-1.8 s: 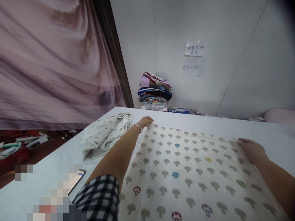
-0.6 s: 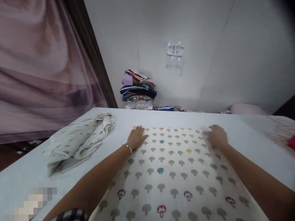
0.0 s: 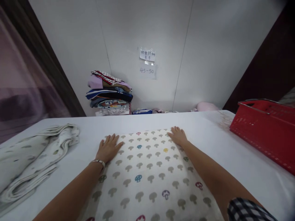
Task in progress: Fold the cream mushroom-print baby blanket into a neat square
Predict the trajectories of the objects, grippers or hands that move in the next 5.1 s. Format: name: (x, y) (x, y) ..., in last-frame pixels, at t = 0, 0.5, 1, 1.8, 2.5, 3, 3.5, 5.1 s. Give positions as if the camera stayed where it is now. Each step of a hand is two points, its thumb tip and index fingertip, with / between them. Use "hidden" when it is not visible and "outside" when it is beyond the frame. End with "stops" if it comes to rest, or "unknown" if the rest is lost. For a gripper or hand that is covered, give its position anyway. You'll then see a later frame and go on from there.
cream mushroom-print baby blanket: (150, 178) (150, 178) (151, 178) (152, 199) (152, 199) (151, 213) (154, 214) outside
left hand: (121, 144)/(118, 136) (116, 141)/(113, 136) (118, 141)/(113, 136) (113, 167)/(110, 154) outside/(89, 207) outside outside outside

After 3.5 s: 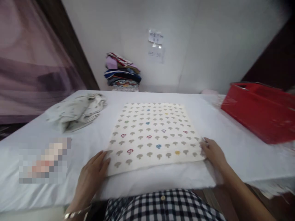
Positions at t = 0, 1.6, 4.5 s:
left hand: (108, 160)/(107, 154) (102, 165)/(100, 161) (122, 103)/(120, 106)

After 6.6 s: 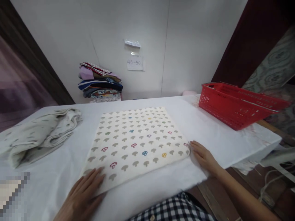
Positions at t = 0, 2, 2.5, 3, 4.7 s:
cream mushroom-print baby blanket: (137, 139) (135, 147) (136, 137) (139, 136) (140, 142)
right hand: (194, 152)/(189, 144) (195, 146)/(191, 146) (175, 117)/(174, 120) (169, 116)/(170, 118) (174, 143)/(176, 137)

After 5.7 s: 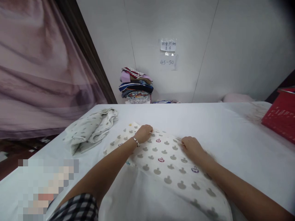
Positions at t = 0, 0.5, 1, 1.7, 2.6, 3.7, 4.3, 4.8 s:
cream mushroom-print baby blanket: (166, 160) (166, 158) (166, 158) (166, 158) (161, 159) (161, 165) (168, 174) (170, 183)
left hand: (149, 133)/(152, 133) (152, 130)/(154, 129) (154, 131)/(155, 132) (155, 130)/(156, 131) (172, 161)/(172, 146) outside/(212, 193) (161, 187)/(168, 170) (164, 191)/(170, 175)
right hand: (184, 144)/(183, 147) (185, 141)/(184, 142) (186, 144)/(184, 145) (186, 140)/(186, 142) (216, 146)/(214, 152) (216, 164)/(218, 169) (217, 191)/(225, 173) (239, 198)/(241, 176)

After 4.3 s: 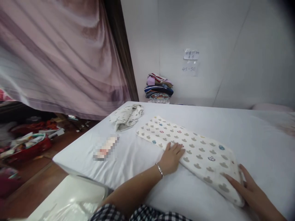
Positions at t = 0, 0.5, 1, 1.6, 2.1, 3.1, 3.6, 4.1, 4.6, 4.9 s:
cream mushroom-print baby blanket: (187, 147) (189, 150) (189, 150) (185, 148) (180, 145) (178, 144) (178, 144) (178, 145) (176, 142) (174, 142)
left hand: (179, 161)/(185, 150) (181, 164)/(187, 155) (169, 154)/(167, 142) (148, 132)/(143, 129) (151, 129)/(149, 130) (148, 126)/(148, 130) stops
right hand: (229, 172)/(240, 165) (252, 186)/(257, 171) (225, 175)/(226, 157) (199, 168)/(198, 154) (179, 138)/(177, 134) (169, 124)/(169, 125) (168, 124)/(168, 125) (166, 124)/(167, 126) (158, 127)/(160, 123) (158, 132)/(161, 125)

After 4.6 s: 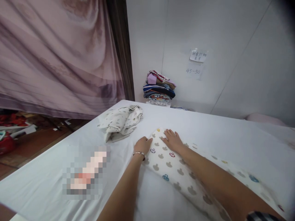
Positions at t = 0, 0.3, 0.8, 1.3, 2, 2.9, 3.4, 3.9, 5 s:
cream mushroom-print baby blanket: (196, 170) (192, 169) (193, 170) (192, 171) (201, 175) (253, 201) (249, 197) (255, 200) (241, 195)
left hand: (151, 139)/(148, 142) (152, 139)/(148, 142) (152, 139)/(148, 142) (152, 138)/(148, 141) (177, 135)/(169, 136) outside/(282, 205) (235, 200)/(225, 178) (217, 210)/(219, 184) (198, 195)/(200, 179)
right hand: (163, 138)/(164, 132) (165, 147)/(167, 136) (175, 154)/(176, 141) (183, 159)/(184, 145) (186, 160)/(187, 146) (292, 215)/(261, 204) outside/(294, 198) outside outside

